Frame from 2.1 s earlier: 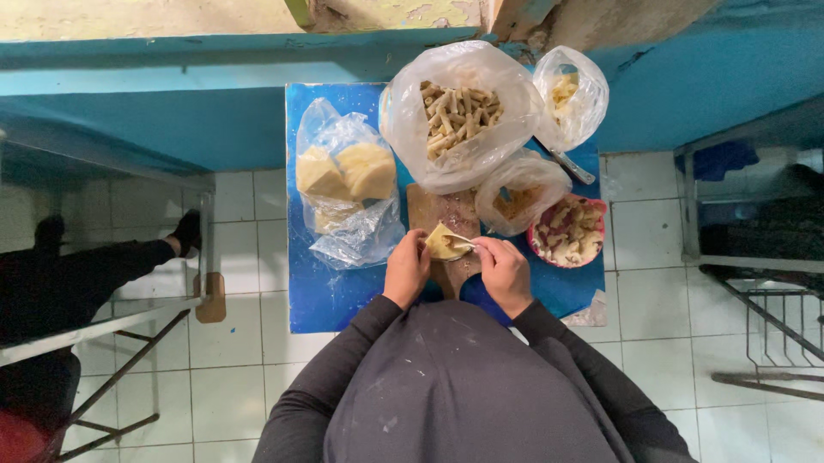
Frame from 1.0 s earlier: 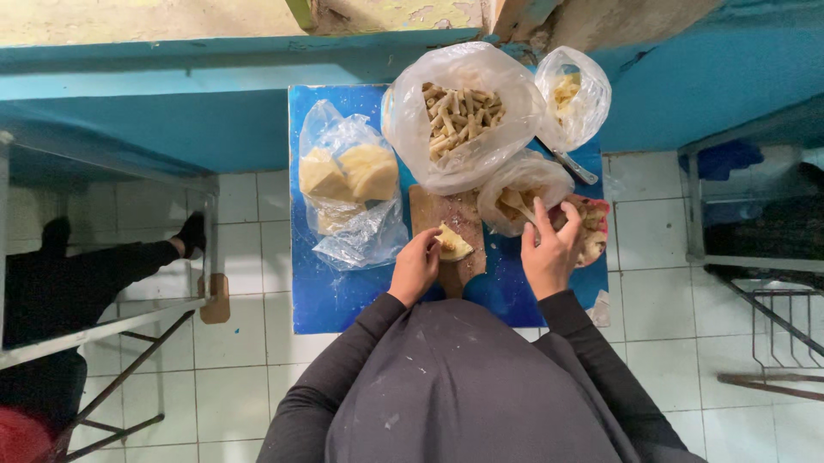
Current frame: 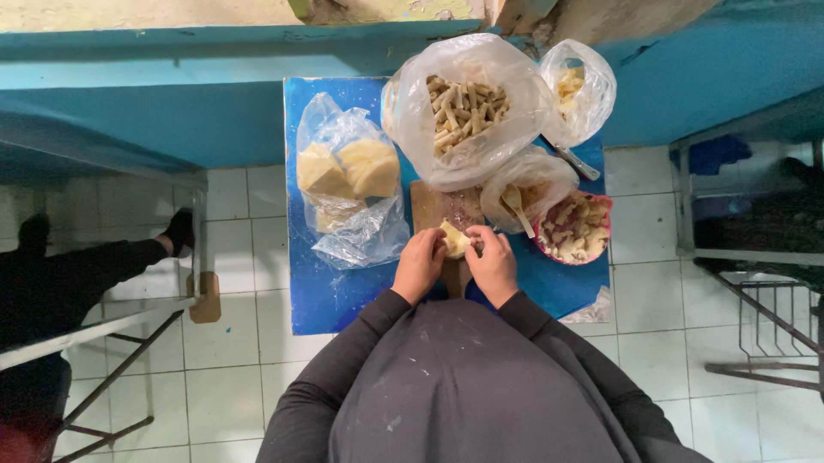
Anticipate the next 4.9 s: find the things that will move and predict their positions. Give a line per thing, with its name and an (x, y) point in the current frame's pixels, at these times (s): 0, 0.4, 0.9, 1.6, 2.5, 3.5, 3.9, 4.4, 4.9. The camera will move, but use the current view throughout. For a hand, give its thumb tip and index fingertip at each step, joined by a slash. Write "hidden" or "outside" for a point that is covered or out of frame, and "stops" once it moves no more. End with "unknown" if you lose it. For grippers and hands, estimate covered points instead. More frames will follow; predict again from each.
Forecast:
right hand: (468, 245)/(470, 230) (462, 245)/(464, 225) (465, 245)/(469, 223) (461, 252)/(458, 243) (454, 234)/(459, 238) (457, 247)/(449, 242) (447, 233)/(451, 231) (451, 243)/(449, 240) (446, 227)/(447, 227)

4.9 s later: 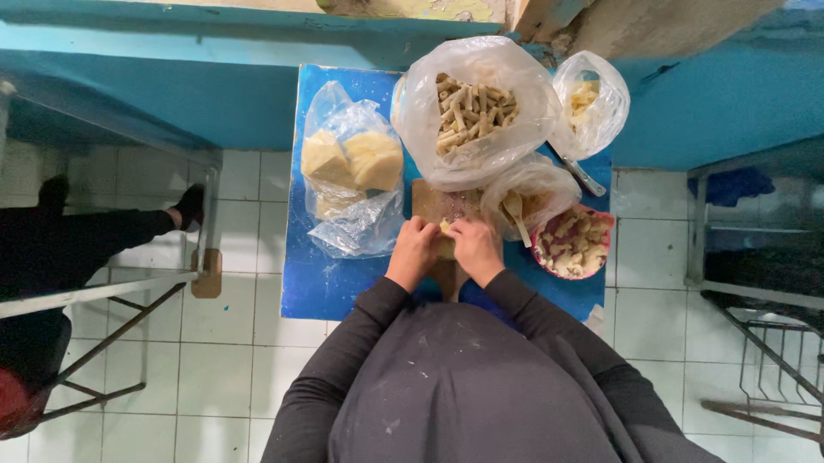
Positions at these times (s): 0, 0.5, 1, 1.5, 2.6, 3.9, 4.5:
triangular yellow pastry wrapper: (445, 229) (442, 224) (441, 223) (448, 217) (447, 124) hidden hidden
left hand: (439, 235)/(440, 229) (441, 231)/(441, 229) (436, 231)/(439, 208) (446, 226)/(439, 199) (450, 143)/(444, 101) (422, 245)/(415, 224) (392, 237)/(372, 218)
right hand: (447, 228)/(448, 228) (446, 230)/(446, 228) (456, 237)/(444, 219) (457, 220)/(456, 202) (580, 257)/(572, 239) (585, 267)/(583, 263) (589, 264)/(567, 262)

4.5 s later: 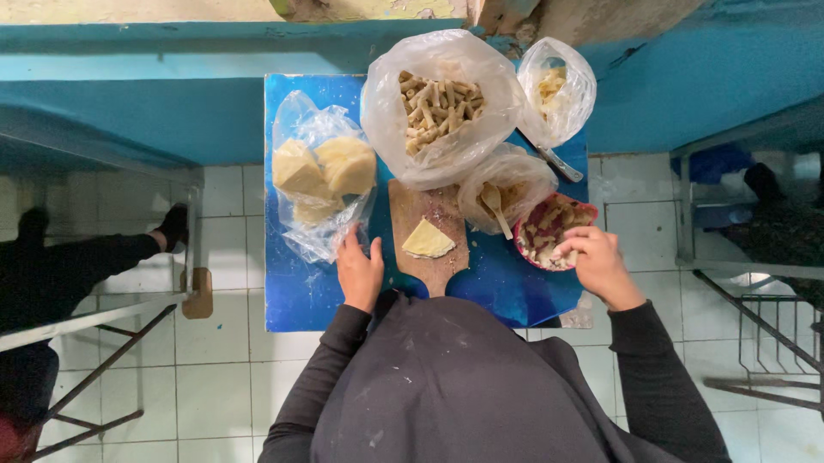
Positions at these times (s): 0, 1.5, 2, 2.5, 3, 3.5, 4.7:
small pale plastic spoon: (497, 208) (497, 208) (497, 208) (496, 203) (500, 200) (515, 207) (515, 193)
left hand: (377, 242)/(356, 225) (417, 246)/(410, 242) (417, 245)/(411, 243) (417, 244)/(410, 239) (416, 245)/(412, 244) (417, 240)/(414, 231) (417, 241)/(413, 228)
right hand: (577, 252)/(554, 253) (456, 249)/(432, 223) (504, 230)/(516, 213) (508, 221)/(514, 217) (517, 205)/(514, 201) (543, 214)/(537, 211) (539, 208)/(539, 203)

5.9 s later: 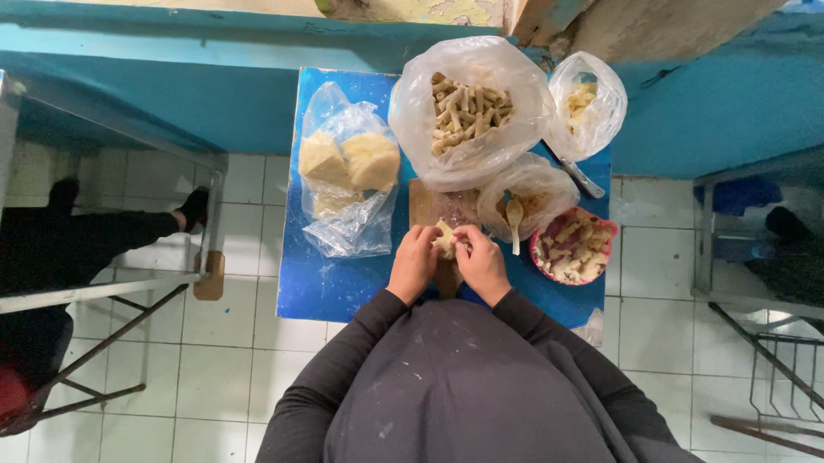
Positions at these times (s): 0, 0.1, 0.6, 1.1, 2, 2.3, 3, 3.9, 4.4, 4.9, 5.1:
triangular yellow pastry wrapper: (444, 238) (444, 238) (444, 234) (445, 230) (441, 229) (441, 228) (441, 226) (441, 215) (447, 200) hidden hidden
left hand: (434, 248)/(439, 234) (435, 249)/(442, 237) (438, 247)/(440, 244) (441, 241)/(440, 235) (435, 235)/(432, 230) (436, 244)/(438, 238) (429, 242)/(435, 234) (433, 231)/(421, 204) (451, 212)/(449, 185) (457, 199)/(456, 156) (437, 225)/(437, 193)
right hand: (457, 242)/(456, 233) (454, 242)/(457, 232) (451, 253)/(451, 251) (449, 238)/(455, 241) (445, 233)/(448, 232) (448, 245)/(444, 238) (443, 233)/(441, 229) (448, 217)/(447, 197) (527, 246)/(525, 235) (561, 237)/(557, 213) (560, 233)/(558, 217)

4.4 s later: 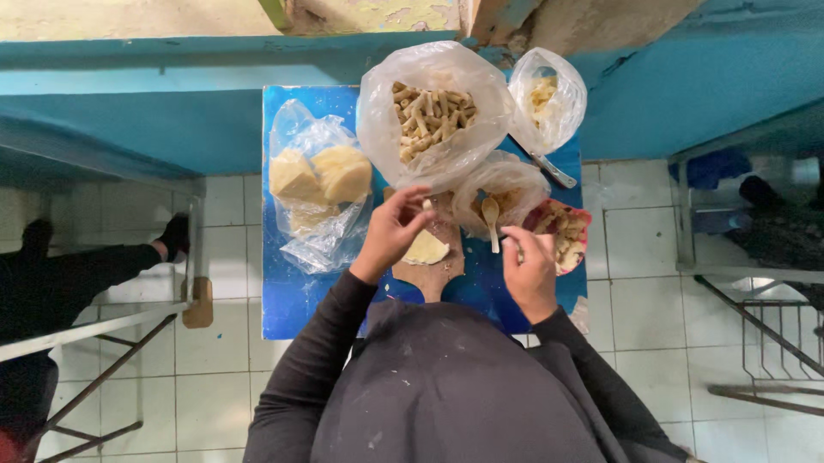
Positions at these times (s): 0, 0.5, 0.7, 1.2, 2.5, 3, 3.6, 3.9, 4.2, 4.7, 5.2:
small pale plastic spoon: (492, 221) (492, 221) (492, 221) (492, 221) (492, 221) (491, 214) (504, 199) (501, 207) (507, 206) (451, 238) (470, 224)
left hand: (432, 216)/(426, 190) (436, 202)/(429, 160) (418, 230)/(415, 199) (414, 256)/(405, 244) (404, 253)/(403, 244) (411, 254)/(405, 247) (411, 251)/(404, 246) (410, 250)/(406, 248) (412, 250)/(406, 245) (415, 250)/(410, 250) (418, 251)/(414, 249)
right hand: (510, 242)/(506, 231) (543, 228)/(537, 206) (542, 225)/(539, 210) (469, 252)/(438, 232) (466, 247)/(463, 234) (508, 225)/(504, 213) (519, 204)/(515, 191) (514, 204)/(513, 197) (530, 206)/(526, 201) (479, 240)/(474, 233) (498, 234)/(489, 228)

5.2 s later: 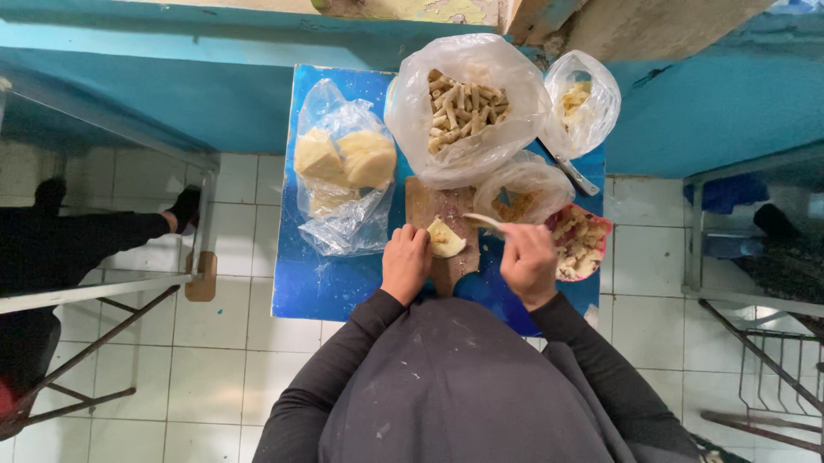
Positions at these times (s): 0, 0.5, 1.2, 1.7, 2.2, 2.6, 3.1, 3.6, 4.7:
small pale plastic spoon: (487, 221) (516, 211) (468, 235) (486, 233) (523, 202) (531, 206) stops
right hand: (513, 235)/(504, 227) (535, 212)/(532, 206) (492, 238)/(488, 232) (512, 233)/(509, 228) (525, 224)/(532, 204) (456, 249)/(462, 249) (453, 246)/(457, 237) (454, 247)/(457, 244) (450, 248)/(452, 244)

